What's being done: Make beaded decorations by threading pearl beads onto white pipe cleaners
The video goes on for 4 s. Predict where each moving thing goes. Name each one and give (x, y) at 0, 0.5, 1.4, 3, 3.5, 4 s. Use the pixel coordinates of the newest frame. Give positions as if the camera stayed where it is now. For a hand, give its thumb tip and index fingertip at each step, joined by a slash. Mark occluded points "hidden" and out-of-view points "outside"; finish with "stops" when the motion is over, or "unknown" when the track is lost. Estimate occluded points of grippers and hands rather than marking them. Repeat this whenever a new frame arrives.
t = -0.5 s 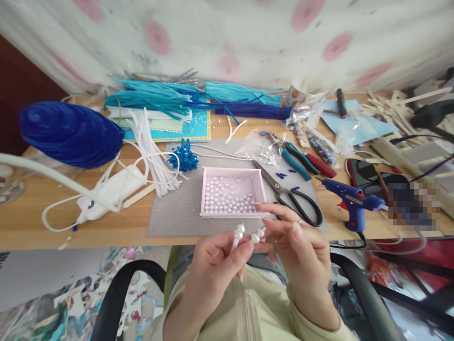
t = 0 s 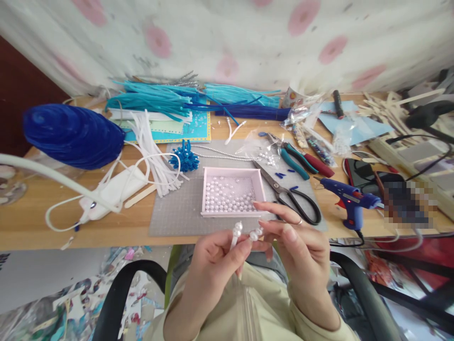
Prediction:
pair of pearl-beaded white pipe cleaners: (243, 240) (243, 239) (241, 239) (234, 232) (240, 223) (248, 229)
left hand: (252, 238)/(258, 254) (253, 238)/(257, 256) (253, 237)/(258, 250) (248, 228)/(246, 240) (252, 221)/(257, 223) (248, 226)/(253, 228)
right hand: (283, 230)/(263, 229) (277, 228)/(260, 228) (277, 229)/(259, 230) (279, 218)/(263, 215) (386, 226)/(367, 235) (338, 196)/(345, 210)

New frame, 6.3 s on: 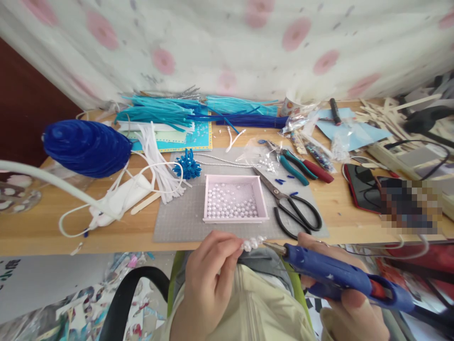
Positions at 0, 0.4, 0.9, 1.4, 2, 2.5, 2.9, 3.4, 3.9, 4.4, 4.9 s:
pair of pearl-beaded white pipe cleaners: (248, 245) (245, 244) (241, 246) (239, 243) (235, 239) (229, 235) (222, 232) (223, 231) (229, 237) (251, 260) (275, 281)
blue hot glue gun: (344, 278) (338, 279) (342, 277) (343, 270) (360, 205) (354, 203) stops
small white pearl bead: hidden hidden hidden hidden hidden hidden hidden hidden hidden (274, 238) (291, 257)
left hand: (232, 247)/(246, 250) (230, 246)/(243, 251) (225, 248)/(241, 251) (225, 246)/(237, 249) (225, 243)/(233, 245) (224, 240)/(230, 243) (217, 236)/(225, 239) (216, 234)/(224, 239) (223, 238)/(231, 243) (243, 256)/(250, 267) (272, 273)/(268, 286)
right hand: (355, 302)/(305, 251) (331, 302)/(302, 252) (350, 297)/(306, 256) (347, 293)/(308, 252) (335, 199)/(342, 216) unknown

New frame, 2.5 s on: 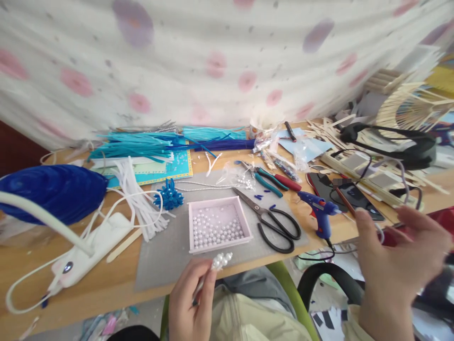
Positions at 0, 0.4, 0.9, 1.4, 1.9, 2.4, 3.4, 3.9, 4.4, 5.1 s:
pair of pearl-beaded white pipe cleaners: (216, 264) (209, 262) (210, 261) (216, 266) (239, 287) (262, 304) (274, 318) (269, 310) stops
small white pearl bead: hidden hidden hidden hidden (255, 259) (271, 274) (280, 278) (274, 275) stops
left hand: (212, 271)/(218, 273) (204, 268)/(213, 269) (203, 266)/(212, 270) (210, 270)/(219, 272) (230, 285)/(239, 295) (256, 296)/(257, 312) (267, 301)/(275, 323) (264, 295)/(271, 315) (261, 294)/(270, 314) (261, 294)/(269, 317)

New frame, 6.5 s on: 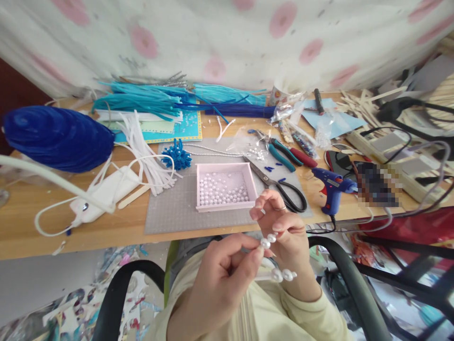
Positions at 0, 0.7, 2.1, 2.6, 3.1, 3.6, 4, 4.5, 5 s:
pair of pearl-beaded white pipe cleaners: (268, 261) (267, 259) (254, 250) (214, 231) (235, 228) (230, 225) (241, 232) (245, 236) (186, 219)
left hand: (266, 245)/(273, 265) (265, 243)/(272, 261) (252, 237)/(252, 252) (217, 224)/(221, 231) (233, 221)/(237, 229) (231, 215)/(237, 227) (240, 223)/(243, 236) (244, 224)/(246, 236) (186, 210)/(195, 215)
right hand: (273, 231)/(278, 232) (272, 231)/(279, 232) (274, 220)/(260, 232) (305, 190)/(300, 205) (308, 189)/(299, 198) (282, 209)/(288, 233) (366, 183)/(329, 189) (321, 163)/(305, 175) (330, 164)/(318, 169)

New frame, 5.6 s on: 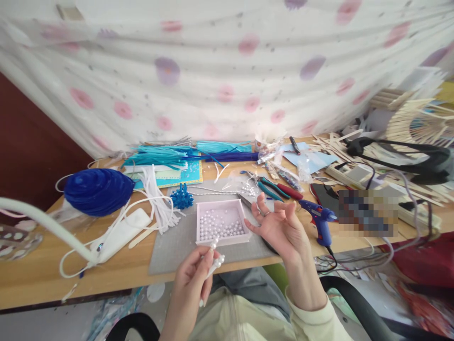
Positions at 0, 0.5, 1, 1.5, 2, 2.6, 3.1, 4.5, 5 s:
pair of pearl-beaded white pipe cleaners: (214, 259) (223, 259) (224, 262) (227, 264) (234, 265) (219, 237) (208, 241) (216, 243) (205, 244)
left hand: (211, 248)/(218, 261) (221, 250)/(228, 265) (222, 253)/(229, 266) (225, 253)/(232, 269) (229, 251)/(239, 266) (234, 241)/(235, 241) (228, 234)/(227, 234) (241, 238)/(238, 229) (229, 234)/(231, 240)
right hand: (290, 202)/(285, 209) (293, 203)/(292, 206) (293, 203)/(289, 209) (282, 204)/(278, 209) (280, 215)/(278, 216) (252, 227)/(255, 235) (262, 212)/(260, 235) (245, 228)/(235, 239) (235, 235)/(234, 245)

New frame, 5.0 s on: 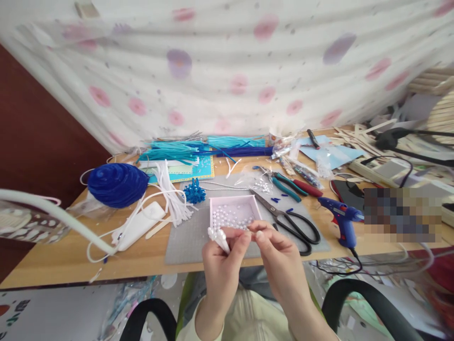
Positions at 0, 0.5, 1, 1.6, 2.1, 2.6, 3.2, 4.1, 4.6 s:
pair of pearl-beaded white pipe cleaners: (221, 240) (245, 246) (220, 227) (321, 213) (296, 209) (269, 234) (272, 239) (264, 242) (264, 242)
left hand: (246, 230)/(247, 236) (253, 233)/(260, 234) (236, 218)/(232, 239) (386, 239)/(359, 236) (305, 209)/(306, 218) (268, 235)/(281, 244) (268, 240)/(274, 264) (260, 245)/(268, 265) (262, 243)/(267, 265)
right hand: (253, 232)/(251, 242) (262, 222)/(245, 233) (235, 254)/(231, 249) (301, 242)/(296, 243) (268, 244)/(263, 243) (265, 232)/(259, 227) (275, 234)/(269, 223) (274, 231)/(272, 236) (299, 219)/(285, 227)

